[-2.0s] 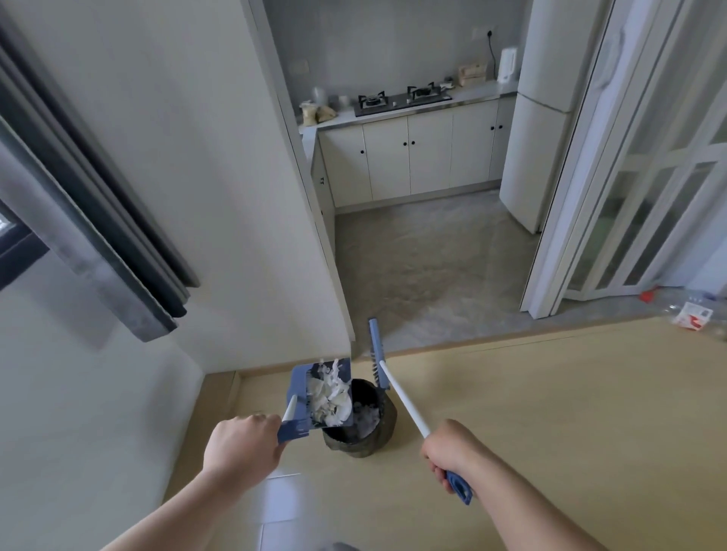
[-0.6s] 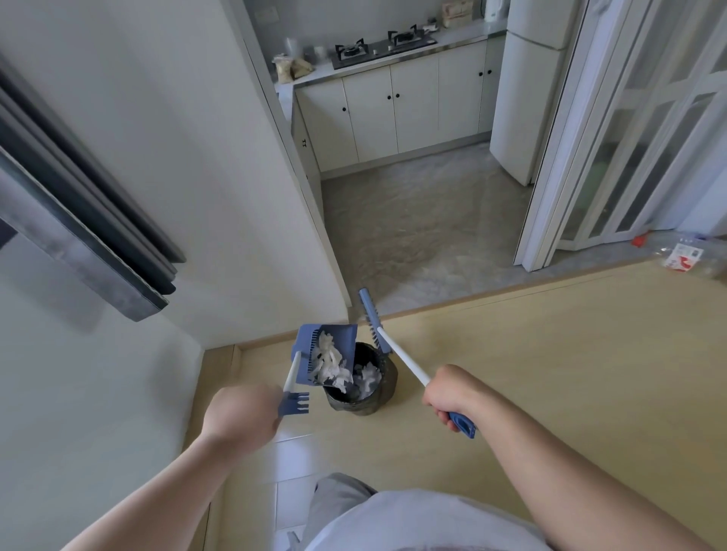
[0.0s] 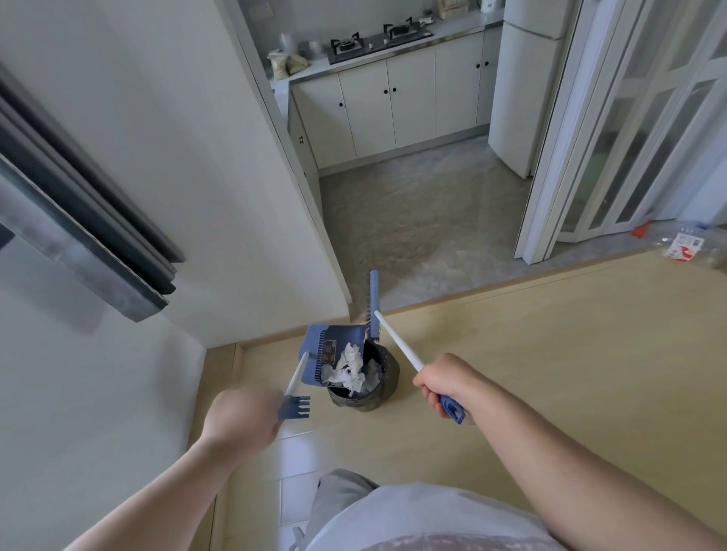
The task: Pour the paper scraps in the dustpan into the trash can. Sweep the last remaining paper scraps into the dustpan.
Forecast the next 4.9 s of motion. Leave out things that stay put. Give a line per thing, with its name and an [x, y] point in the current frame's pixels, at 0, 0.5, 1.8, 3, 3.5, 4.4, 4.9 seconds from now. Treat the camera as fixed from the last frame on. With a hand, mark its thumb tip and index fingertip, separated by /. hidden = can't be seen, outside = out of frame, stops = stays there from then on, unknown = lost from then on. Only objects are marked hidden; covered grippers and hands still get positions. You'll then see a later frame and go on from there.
blue long-handled dustpan: [323, 353] [323, 354] [324, 343] [199, 550] outside outside outside
blue broom with white handle: [391, 331] [390, 336] [387, 338] [263, 452] outside outside outside
bunch of white paper scraps: [346, 368] [353, 376] [365, 377] stops
left hand: [263, 450]/[259, 431] [265, 444]/[258, 427] [276, 398]/[258, 399] outside outside outside outside
right hand: [424, 387]/[425, 400] [417, 391]/[417, 396] [417, 388]/[417, 397] [325, 485]/[320, 496] outside outside outside

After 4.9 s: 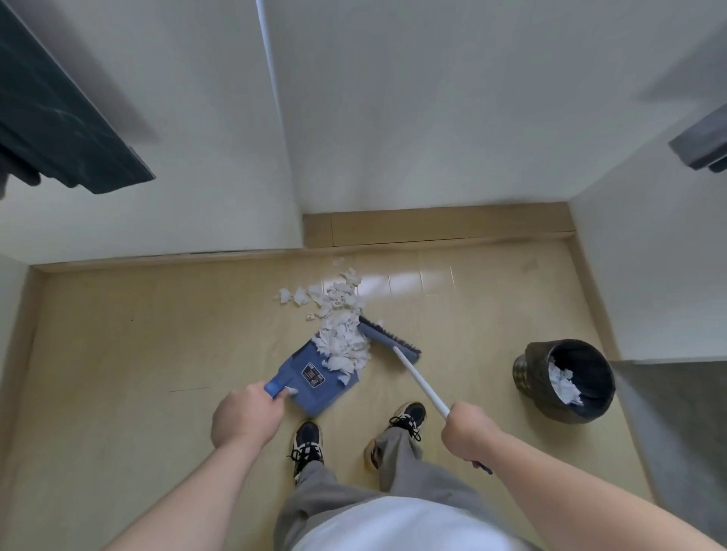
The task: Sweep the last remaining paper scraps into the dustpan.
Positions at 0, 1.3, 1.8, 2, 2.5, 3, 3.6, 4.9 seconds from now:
blue long-handled dustpan: [311, 377] [318, 388] [424, 409] [498, 436] outside outside outside outside
blue broom with white handle: [410, 367] [427, 419] [560, 462] [649, 508] outside outside outside outside
bunch of white paper scraps: [342, 341] [336, 324] [390, 293] [424, 288] [523, 315] [573, 351] [603, 360] [604, 364]
left hand: [288, 383]/[269, 407] [257, 388]/[233, 419] [343, 386]/[313, 409] [419, 408]/[379, 424] [653, 481]/[592, 478] outside/[724, 502] outside outside
right hand: [459, 424]/[458, 426] [470, 498]/[461, 498] outside outside outside outside outside outside

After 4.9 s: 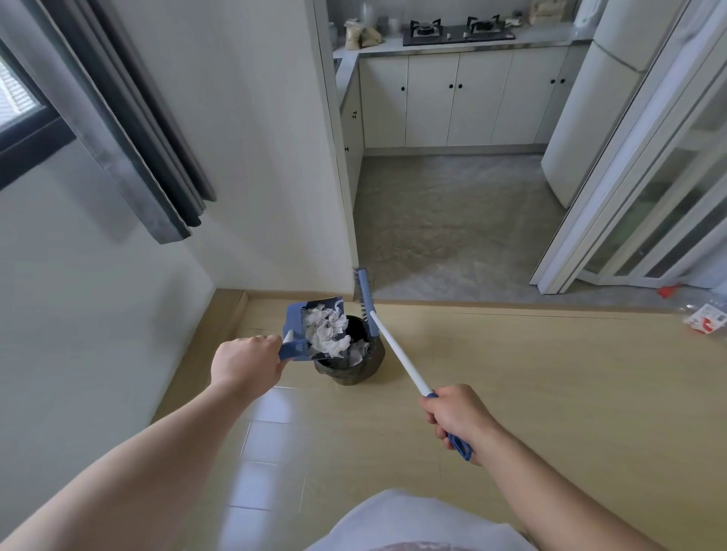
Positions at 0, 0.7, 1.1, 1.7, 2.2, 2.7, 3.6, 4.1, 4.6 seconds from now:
blue broom with white handle: [390, 340] [398, 351] [403, 352] [398, 355] [396, 352] stops
bunch of white paper scraps: [326, 331] [330, 333] [337, 340] [329, 346] [330, 346] [328, 345] [337, 343] [335, 348] [341, 349]
left hand: [286, 347]/[268, 350] [294, 340]/[275, 347] [291, 345]/[274, 348] [281, 346]/[267, 351] [284, 341]/[267, 347] [284, 339]/[267, 344] [286, 333]/[268, 337] [287, 337]/[269, 342] [295, 333]/[277, 334]
right hand: [427, 405]/[427, 411] [439, 420]/[437, 428] [442, 423]/[437, 429] [439, 428]/[433, 436] [439, 427]/[432, 435] [438, 421]/[433, 429] stops

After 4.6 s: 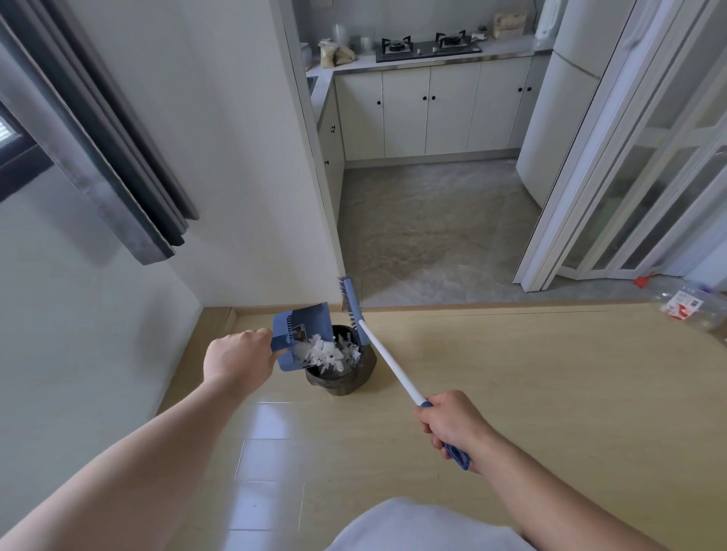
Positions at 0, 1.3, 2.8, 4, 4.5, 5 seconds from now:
blue long-handled dustpan: [298, 335] [308, 332] [305, 319] outside outside outside
blue broom with white handle: [381, 348] [382, 347] [387, 340] [265, 524] outside outside
left hand: [280, 341]/[262, 343] [294, 338]/[279, 333] [280, 319]/[275, 315] outside outside outside
right hand: [423, 415]/[418, 423] [422, 413]/[420, 421] [423, 404]/[422, 411] outside outside outside

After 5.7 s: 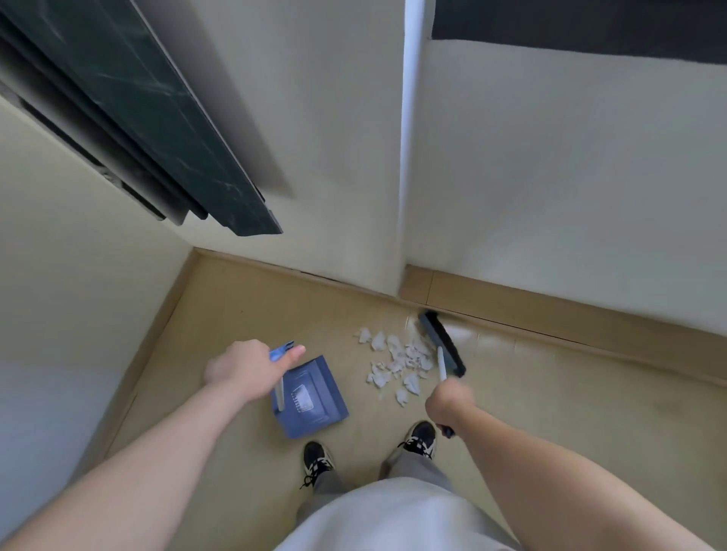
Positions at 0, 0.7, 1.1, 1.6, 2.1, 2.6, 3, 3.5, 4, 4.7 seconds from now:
blue long-handled dustpan: [304, 398] [284, 404] [292, 423] [290, 516] outside outside outside outside outside outside
blue broom with white handle: [442, 354] [383, 362] [411, 390] [417, 484] outside outside outside outside outside outside
bunch of small white paper scraps: [396, 362] [383, 376] [392, 395] [399, 442] [417, 515] [427, 542] [427, 542] outside outside outside
left hand: [302, 347]/[259, 373] [258, 370]/[220, 407] [259, 403]/[223, 442] [269, 488]/[225, 513] outside outside outside outside outside outside
right hand: [446, 405]/[442, 412] [440, 405]/[433, 398] [483, 429]/[472, 417] outside/[478, 536] outside outside outside outside outside outside

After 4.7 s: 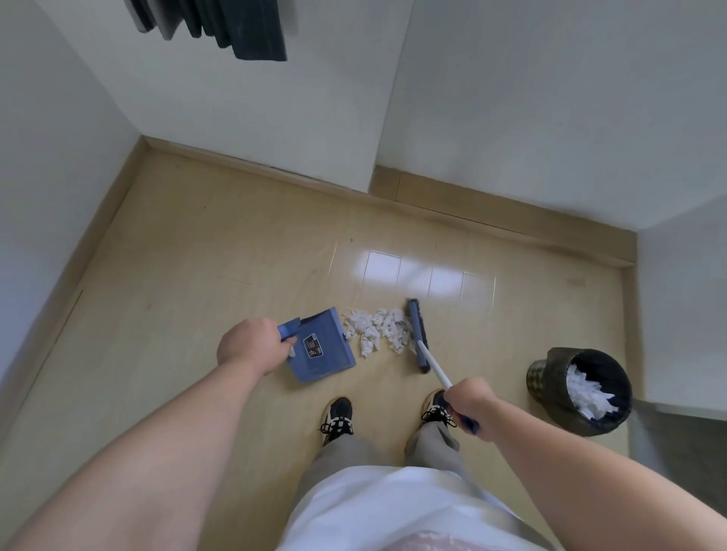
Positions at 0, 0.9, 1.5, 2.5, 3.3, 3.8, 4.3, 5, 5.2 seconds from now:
blue long-handled dustpan: [315, 345] [316, 349] [314, 352] [312, 347] [313, 350] [320, 356] [345, 364] [433, 344] [464, 354]
blue broom with white handle: [427, 356] [384, 358] [387, 364] [378, 385] [363, 362] [391, 368] [432, 349] [530, 339] [586, 345]
bunch of small white paper scraps: [377, 329] [335, 341] [332, 357] [328, 353] [322, 348] [328, 355] [350, 359] [428, 334] [456, 342]
left hand: [291, 335]/[270, 348] [297, 322]/[274, 332] [294, 325]/[270, 337] [290, 317]/[266, 323] [285, 323]/[261, 332] [290, 337]/[265, 349] [319, 326]/[297, 337] [445, 271]/[399, 290] [476, 282]/[420, 289]
right hand: [456, 406]/[450, 411] [436, 414]/[438, 415] [457, 422]/[454, 421] [401, 428]/[396, 426] [417, 419]/[411, 425] [435, 423]/[428, 427] [444, 394]/[449, 400] [517, 441]/[505, 447] [557, 448]/[556, 450]

